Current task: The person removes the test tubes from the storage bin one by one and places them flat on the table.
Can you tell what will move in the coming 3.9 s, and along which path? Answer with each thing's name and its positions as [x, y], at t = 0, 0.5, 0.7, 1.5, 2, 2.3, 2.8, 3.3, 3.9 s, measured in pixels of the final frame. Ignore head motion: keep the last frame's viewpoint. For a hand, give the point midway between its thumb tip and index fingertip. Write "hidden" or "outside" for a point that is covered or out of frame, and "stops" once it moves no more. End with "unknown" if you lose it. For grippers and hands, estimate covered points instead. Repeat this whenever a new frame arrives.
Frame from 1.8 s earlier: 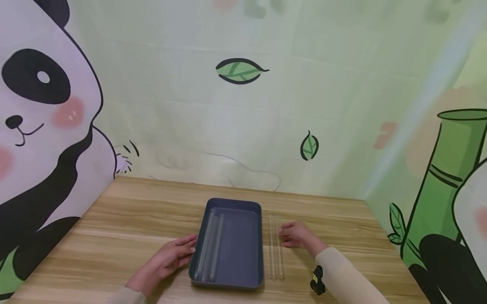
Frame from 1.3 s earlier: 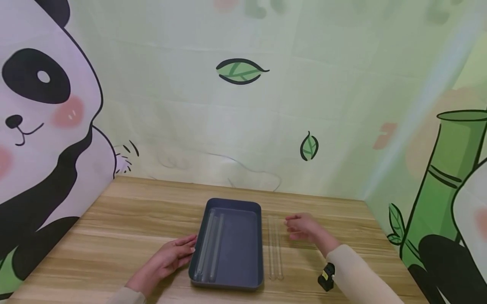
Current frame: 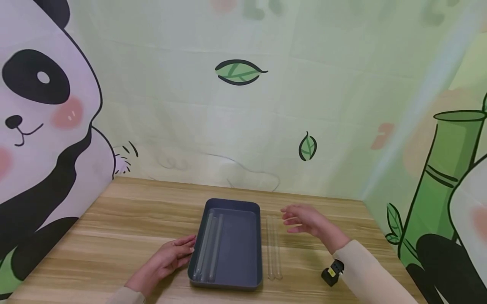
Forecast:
right hand: [277, 206] [268, 204] [264, 204] [251, 206] [244, 211] [239, 214] [229, 217] [223, 221] [221, 222]

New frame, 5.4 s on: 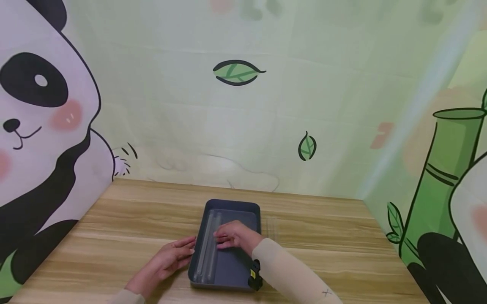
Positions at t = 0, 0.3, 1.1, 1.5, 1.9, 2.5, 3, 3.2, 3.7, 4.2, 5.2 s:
clear glass test tube: [214, 246] [214, 246] [220, 244] [225, 239] [229, 233] [234, 227] [249, 227] [255, 230] [270, 237] [280, 241] [292, 247]
right hand: [215, 226] [216, 225] [222, 225] [224, 220] [228, 213] [233, 208] [246, 206] [252, 208] [265, 212] [274, 216] [284, 225]

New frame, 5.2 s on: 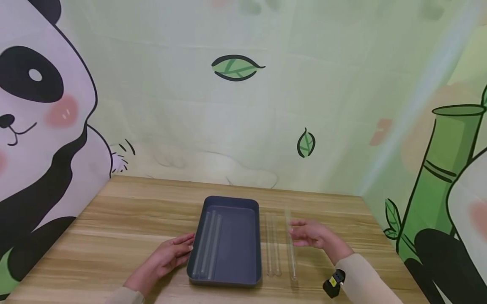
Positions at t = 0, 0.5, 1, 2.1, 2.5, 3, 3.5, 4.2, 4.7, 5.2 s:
right hand: [283, 222] [282, 223] [280, 222] [277, 222] [277, 222] [277, 223] [276, 223] [279, 219] [281, 215] [279, 209]

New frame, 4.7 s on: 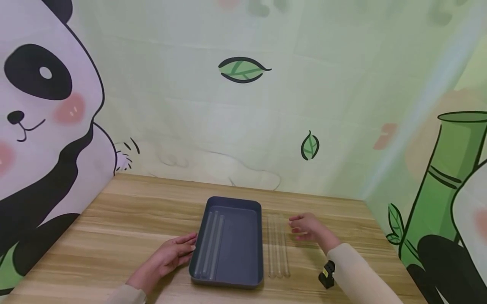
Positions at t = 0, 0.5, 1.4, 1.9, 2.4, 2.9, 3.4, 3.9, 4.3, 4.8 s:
right hand: [284, 217] [282, 211] [261, 203] [253, 204] [245, 207] [234, 211] [229, 215] [227, 216] [225, 218] [222, 219]

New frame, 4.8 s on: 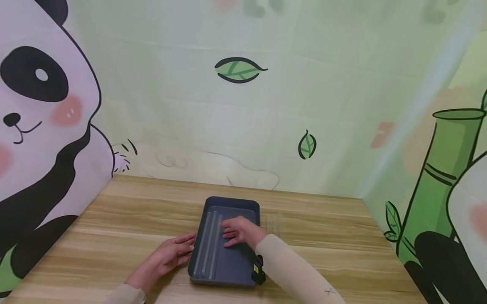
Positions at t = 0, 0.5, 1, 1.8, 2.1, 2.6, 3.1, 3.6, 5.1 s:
clear glass test tube: [215, 247] [215, 247] [215, 247] [215, 246] [214, 246] [213, 244] [213, 237] [225, 233] [282, 238]
right hand: [221, 219] [218, 223] [218, 224] [216, 225] [215, 225] [216, 221] [216, 214] [222, 209] [274, 210]

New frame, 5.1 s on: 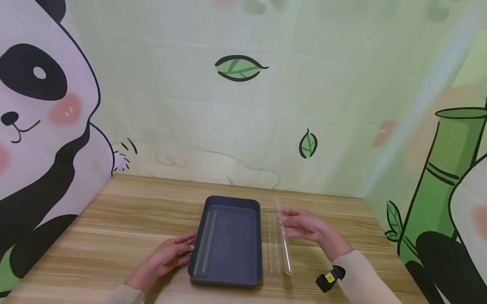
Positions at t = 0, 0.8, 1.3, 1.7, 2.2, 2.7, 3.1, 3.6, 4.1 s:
clear glass test tube: [283, 238] [297, 244] [296, 245] [294, 245] stops
right hand: [275, 210] [288, 218] [288, 221] [285, 220] stops

